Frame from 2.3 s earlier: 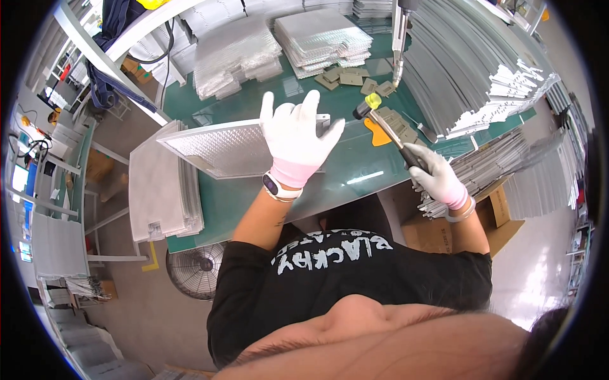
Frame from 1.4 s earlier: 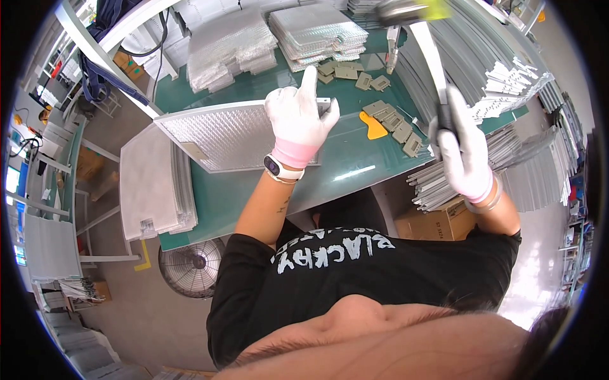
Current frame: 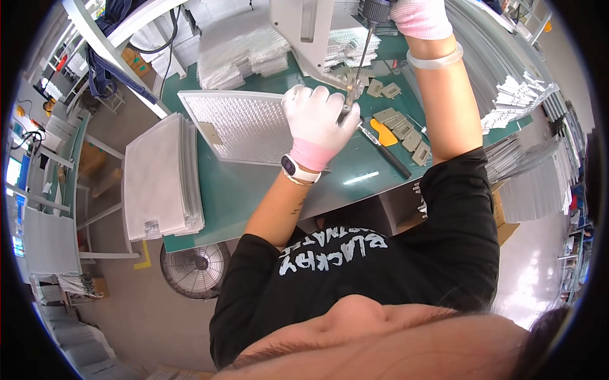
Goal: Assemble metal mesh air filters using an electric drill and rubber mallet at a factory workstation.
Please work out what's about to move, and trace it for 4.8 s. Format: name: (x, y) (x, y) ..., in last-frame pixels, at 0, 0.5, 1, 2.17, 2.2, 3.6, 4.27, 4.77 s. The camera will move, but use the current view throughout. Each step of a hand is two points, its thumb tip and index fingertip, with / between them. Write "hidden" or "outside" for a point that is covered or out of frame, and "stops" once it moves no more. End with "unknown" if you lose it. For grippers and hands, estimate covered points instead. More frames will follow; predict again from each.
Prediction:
framed metal mesh filter: (257, 128) (258, 125) (240, 141) (273, 185) (274, 182) (348, 216) (321, 213) (275, 153)
orange electric drill with gray feeder: (374, 9) (351, 18) (332, 45) (377, 31) (385, 34) (349, 119) (364, 79) (416, 42)
left hand: (354, 107)/(339, 111) (355, 112)/(349, 103) (352, 117)/(346, 109) (279, 260)/(280, 254) (280, 254)/(281, 246) (332, 217)/(328, 200) (317, 199)/(306, 189) (234, 96)/(224, 97)
right hand: outside outside outside outside outside (352, 143)/(301, 101) (393, 38)/(362, 23) unknown

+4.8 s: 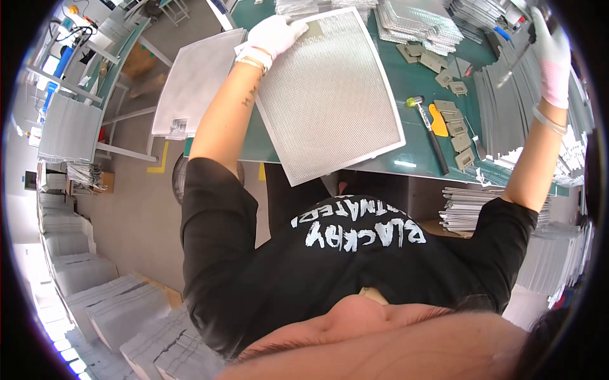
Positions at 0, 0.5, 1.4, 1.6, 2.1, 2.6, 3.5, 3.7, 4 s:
framed metal mesh filter: (328, 95) (322, 91) (334, 85) (337, 85) (336, 85) (346, 140) (405, 157) (464, 185) (583, 170)
yellow-tipped rubber mallet: (429, 131) (429, 131) (430, 130) (405, 159) (408, 152) (437, 130) stops
orange electric drill with gray feeder: (482, 22) outside stops
left hand: (307, 27)/(295, 26) (294, 18)/(281, 21) (296, 78)/(288, 63) (297, 77)/(288, 63) (297, 78)/(289, 64) (313, 111)/(316, 93) (390, 192)/(445, 99) (438, 240)/(556, 164) (470, 212)/(561, 196)

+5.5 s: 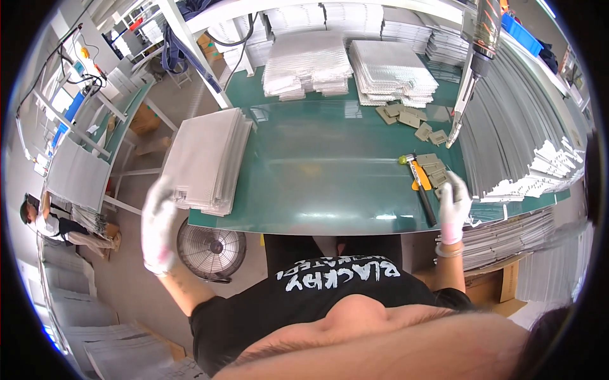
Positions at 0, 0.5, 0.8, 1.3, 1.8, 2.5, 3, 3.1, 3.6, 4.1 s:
fine notched mesh sheet: (200, 157) (329, 175) stops
left hand: (175, 204)/(169, 178) (333, 161)/(320, 157) (288, 68)/(266, 66) (282, 64)/(264, 64) (260, 48)/(250, 43) (275, 68)/(274, 63) (295, 64)/(295, 58) (292, 60)/(293, 54) (277, 49)/(280, 44) (251, 42)/(255, 37)
right hand: (445, 185)/(449, 172) (347, 183)/(346, 164) (343, 184)/(341, 164) (339, 183)/(338, 164) (336, 183)/(335, 164) (328, 178)/(328, 163) (322, 174)/(321, 163) stops

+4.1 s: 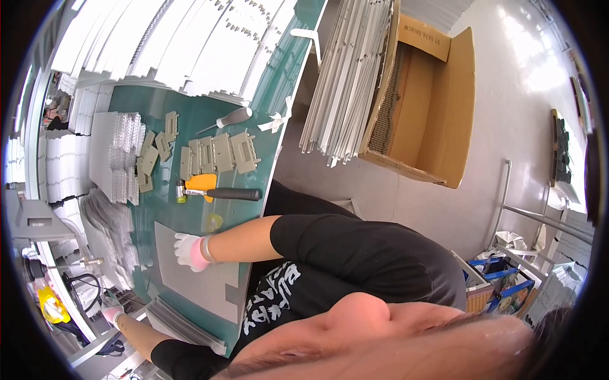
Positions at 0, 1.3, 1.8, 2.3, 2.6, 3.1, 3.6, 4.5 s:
coarse notched mesh sheet: (105, 239) (106, 265) (106, 255) (145, 275) (189, 259) (203, 257) stops
left hand: (95, 293)/(91, 285) (125, 317)/(123, 309) (119, 303)/(112, 300) (171, 331)/(161, 324) (216, 309)/(201, 316) (223, 298)/(211, 304) stops
right hand: (194, 267)/(187, 262) (192, 274)/(183, 269) (196, 259)/(188, 255) (177, 252)/(170, 245) (205, 256)/(169, 228) (206, 242)/(182, 229) (210, 243)/(191, 235) (212, 246)/(193, 237)

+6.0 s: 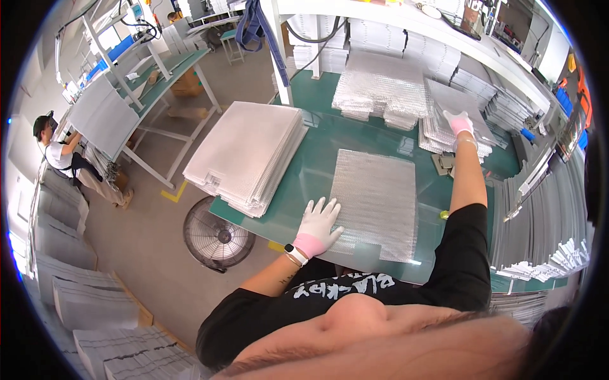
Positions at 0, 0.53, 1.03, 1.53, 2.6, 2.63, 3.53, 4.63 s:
shiny notched mesh sheet: (457, 112) (458, 114) (485, 116) (481, 112) (458, 121) (461, 122) (483, 186) (378, 206)
left hand: (340, 228)/(337, 204) (342, 227)/(339, 202) (340, 225)/(337, 199) (337, 225)/(334, 199) (333, 224)/(330, 198) (334, 224)/(331, 198) (431, 186)/(437, 191) (340, 231)/(331, 202)
right hand: (446, 113)/(462, 115) (469, 118)/(486, 122) (483, 129)/(500, 130) (482, 126)/(502, 119) (473, 130)/(482, 131) (482, 126)/(490, 127) (448, 203)/(478, 199) (400, 239)/(418, 218)

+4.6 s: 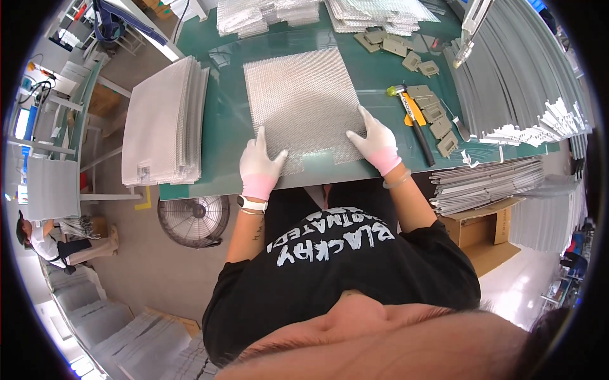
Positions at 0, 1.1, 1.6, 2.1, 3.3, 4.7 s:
shiny notched mesh sheet: (304, 109) (311, 122) (310, 128) (307, 131) (312, 131) (308, 135)
gray plastic latch: (419, 92) (425, 77) (329, 196) (333, 192) (322, 210) (324, 199)
left hand: (285, 153)/(261, 127) (311, 199)/(310, 181) (302, 190)/(312, 187) (305, 192)/(321, 190) (302, 210)/(310, 211) (316, 193)/(321, 203)
right hand: (352, 135)/(362, 105) (419, 85)/(430, 70) (336, 193)/(328, 191) (335, 191)/(334, 190) (322, 200)/(315, 199) (344, 181)/(341, 190)

